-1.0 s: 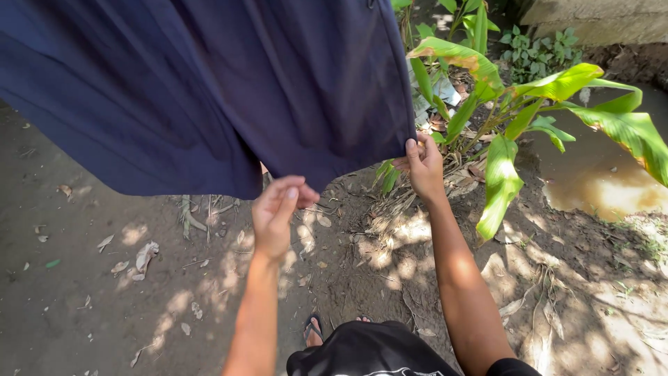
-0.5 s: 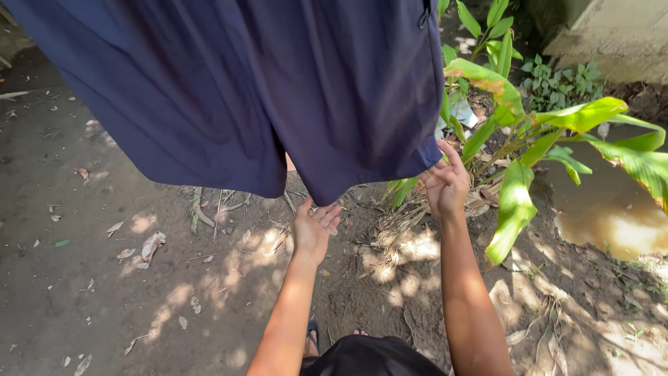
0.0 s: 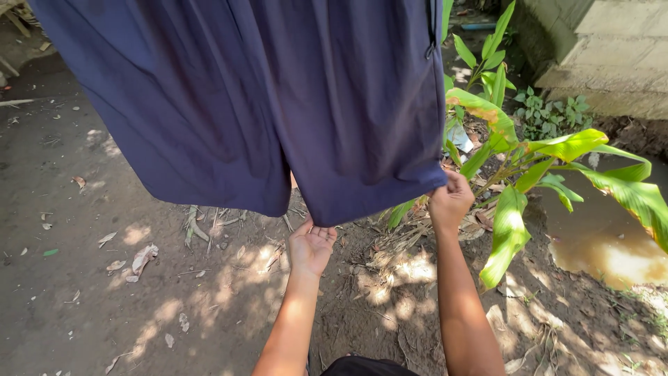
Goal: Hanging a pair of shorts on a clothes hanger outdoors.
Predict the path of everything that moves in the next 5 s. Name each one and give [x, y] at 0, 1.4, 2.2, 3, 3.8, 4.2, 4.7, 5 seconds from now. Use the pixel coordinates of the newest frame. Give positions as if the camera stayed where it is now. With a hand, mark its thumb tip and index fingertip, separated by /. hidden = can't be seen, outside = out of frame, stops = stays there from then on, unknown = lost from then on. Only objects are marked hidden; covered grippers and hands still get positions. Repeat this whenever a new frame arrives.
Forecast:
navy blue shorts: [269, 89] [337, 94] [328, 90] [308, 82] [199, 73] [199, 73] [223, 76] [230, 76]
left hand: [311, 217]/[310, 210] [204, 234]/[220, 222] [153, 172]/[160, 162] [155, 186]/[163, 179] outside outside outside outside
right hand: [441, 175]/[440, 170] [314, 230]/[317, 224] [289, 205]/[283, 190] [283, 198]/[281, 200] [325, 98]/[320, 81] outside outside outside

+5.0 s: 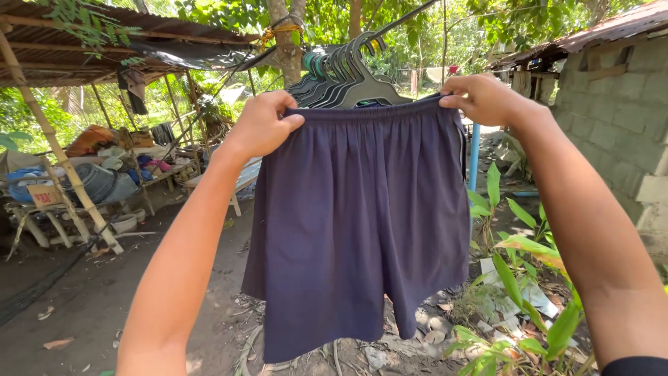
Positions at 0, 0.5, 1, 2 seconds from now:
navy blue shorts: [367, 221] [375, 220] [376, 221] [390, 200]
left hand: [297, 123]/[295, 115] [295, 124]/[291, 118] [300, 129]/[295, 104] [247, 238]/[240, 207]
right hand: [442, 102]/[444, 99] [451, 103]/[453, 101] [454, 117]/[457, 85] [339, 282]/[337, 274]

